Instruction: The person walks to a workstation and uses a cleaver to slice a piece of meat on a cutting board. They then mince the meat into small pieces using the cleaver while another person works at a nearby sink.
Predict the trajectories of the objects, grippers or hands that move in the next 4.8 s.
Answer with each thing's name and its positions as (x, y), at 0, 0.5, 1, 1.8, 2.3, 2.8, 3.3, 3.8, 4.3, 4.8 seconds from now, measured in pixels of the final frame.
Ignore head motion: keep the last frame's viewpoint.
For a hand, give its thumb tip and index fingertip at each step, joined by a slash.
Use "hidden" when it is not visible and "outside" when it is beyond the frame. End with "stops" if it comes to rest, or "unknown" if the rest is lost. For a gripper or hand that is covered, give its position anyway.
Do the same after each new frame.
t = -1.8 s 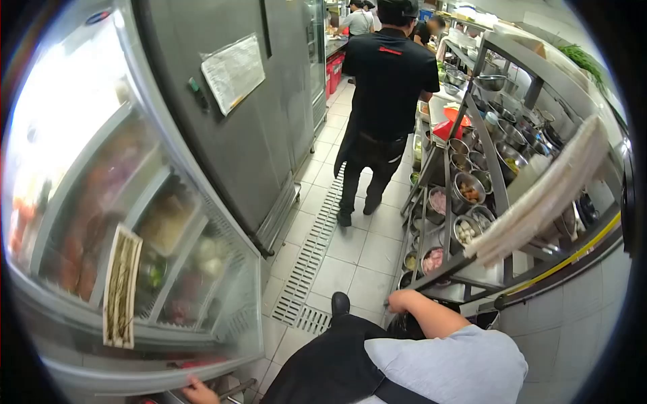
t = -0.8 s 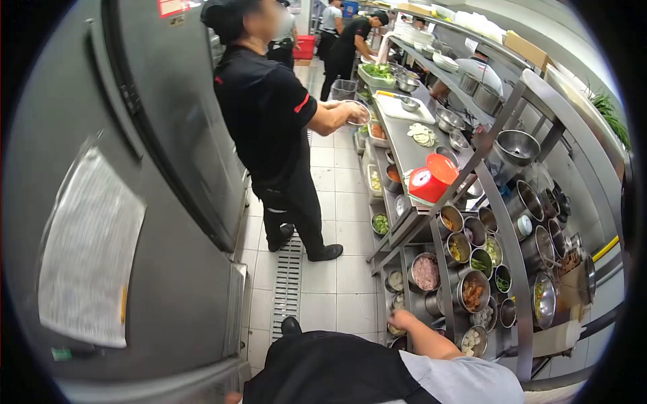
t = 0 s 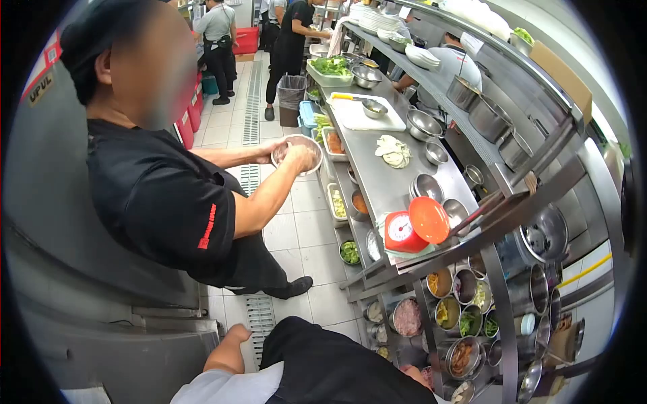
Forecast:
left hand: (251, 332)/(243, 333) (272, 314)/(269, 311) (300, 308)/(298, 305) (376, 402)/(375, 398) outside outside unknown
right hand: (395, 370)/(399, 371) (386, 367)/(388, 366) (358, 393)/(362, 394) outside outside unknown

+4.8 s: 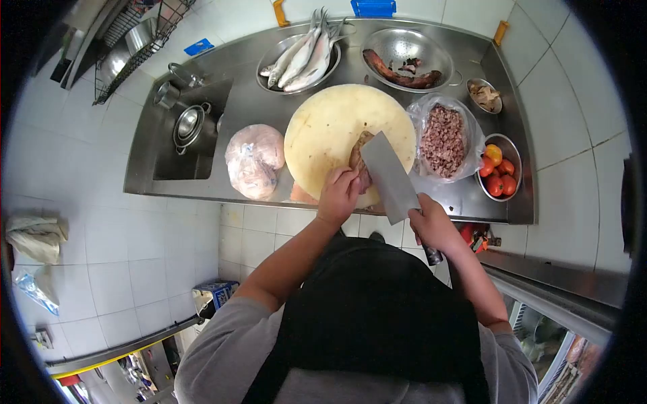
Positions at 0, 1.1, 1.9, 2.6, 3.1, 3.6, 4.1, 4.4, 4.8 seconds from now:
steel cleaver: (390, 179) (379, 169) (376, 180) (354, 157) (388, 171) (381, 164) (380, 166) (369, 160) (380, 179)
right hand: (410, 212)/(412, 212) (399, 196)/(402, 193) (394, 211)/(398, 205) (371, 193)/(377, 186) (406, 207)/(414, 205) (398, 194)/(406, 190) (396, 190)/(400, 185) (383, 186)/(388, 184) (390, 205)/(396, 197)

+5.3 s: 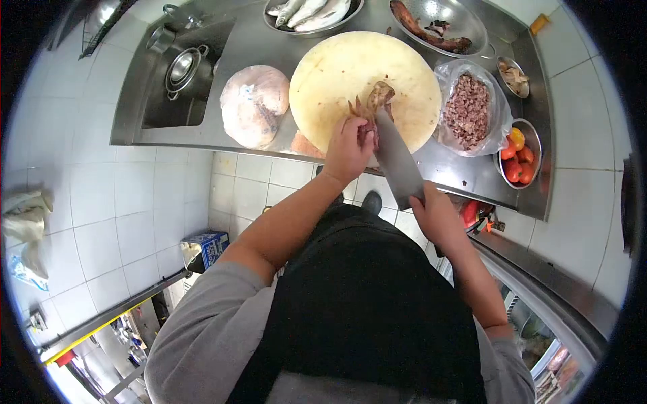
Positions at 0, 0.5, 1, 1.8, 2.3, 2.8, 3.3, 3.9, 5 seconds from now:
steel cleaver: (397, 160) (414, 134) (389, 100) (402, 133) (395, 135) (418, 147) (412, 123) (409, 125) (399, 128)
piece of cured meat: (372, 109) (377, 111) (373, 118) (377, 117) (375, 115) (378, 109) (379, 111) (377, 115) (383, 122)
left hand: (370, 137)/(364, 124) (380, 137)/(375, 123) (380, 138)/(376, 123) (378, 137)/(375, 124) (381, 140)/(374, 125) (383, 135)/(373, 120) (385, 132)/(382, 119) (384, 131)/(381, 121) (383, 137)/(379, 118)
right hand: (413, 199)/(423, 193) (431, 174)/(441, 173) (408, 133)/(418, 130) (414, 166)/(421, 163) (400, 169)/(409, 169) (433, 191)/(443, 189) (426, 154)/(435, 147) (424, 156)/(432, 149) (403, 163)/(414, 161)

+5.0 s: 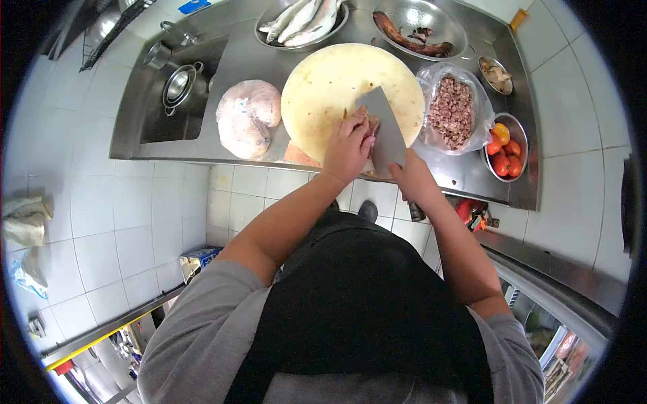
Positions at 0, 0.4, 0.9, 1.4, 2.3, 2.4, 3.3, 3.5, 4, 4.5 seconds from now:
steel cleaver: (384, 131) (381, 125) (385, 160) (412, 139) (390, 105) (383, 96) (393, 123) (387, 120) (387, 126) (380, 118)
piece of cured meat: (369, 127) (365, 122) (364, 110) (368, 113) (371, 115) (371, 116) (371, 113) (369, 113) (371, 121) (367, 115)
left hand: (370, 141)/(365, 124) (369, 144)/(365, 122) (364, 130)/(355, 120) (369, 130)/(356, 118) (374, 126)/(362, 105) (374, 126)/(362, 105) (373, 129)/(362, 105) stops
right hand: (390, 164)/(401, 162) (383, 159)/(395, 157) (404, 197)/(416, 190) (426, 181)/(436, 179) (407, 136)/(416, 134) (401, 125)/(410, 122) (405, 150)/(410, 149) (397, 150)/(403, 150) (397, 157)/(408, 156) (384, 152)/(395, 152)

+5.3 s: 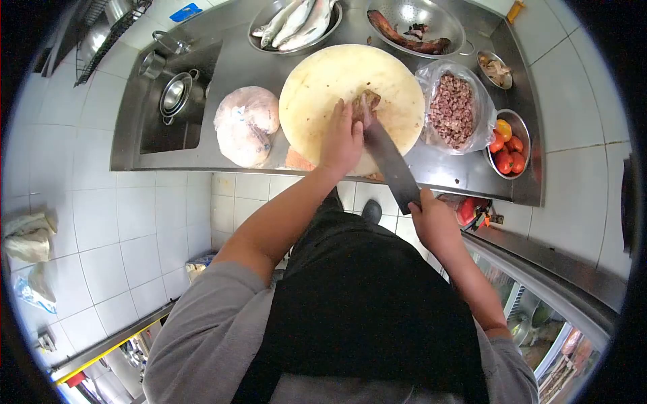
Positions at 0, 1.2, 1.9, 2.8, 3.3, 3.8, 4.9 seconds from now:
steel cleaver: (390, 165) (374, 88) (380, 105) (386, 127) (385, 131) (381, 160) (376, 162)
piece of cured meat: (363, 110) (367, 119) (367, 115) (365, 118) (365, 118) (363, 115) (352, 126)
left hand: (359, 125)/(347, 102) (369, 125)/(359, 104) (373, 129)/(360, 103) (372, 129)/(358, 102) (371, 129)/(359, 103) (358, 120)/(347, 99) (356, 105)/(331, 96)
right hand: (412, 205)/(423, 200) (393, 116)/(398, 113) (392, 136)/(403, 133) (397, 159)/(409, 158) (388, 162)/(401, 160) (404, 201)/(411, 197) (404, 202)/(408, 192)

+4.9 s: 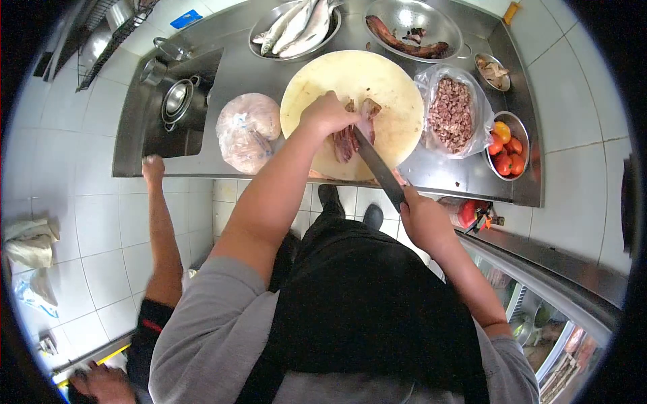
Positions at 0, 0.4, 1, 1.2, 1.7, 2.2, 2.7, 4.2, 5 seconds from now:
steel cleaver: (377, 167) (389, 148) (403, 127) (401, 130) (392, 118) (379, 96) (393, 122) (394, 150) (421, 166)
piece of cured meat: (353, 131) (352, 130) (362, 127) (369, 122) (369, 123) (368, 124) hidden (367, 113) (358, 137)
left hand: (356, 111)/(331, 102) (350, 118)/(339, 117) (367, 130)/(348, 115) (372, 124)/(354, 100) (369, 128)/(359, 107) (370, 129)/(361, 107) unknown
right hand: (404, 206)/(408, 196) (408, 191)/(415, 186) (419, 165)/(426, 165) (419, 169)/(425, 169) (410, 152)/(415, 153) (397, 124)/(404, 127) (409, 154)/(416, 156) (403, 181)/(409, 180) (437, 198)/(441, 203)

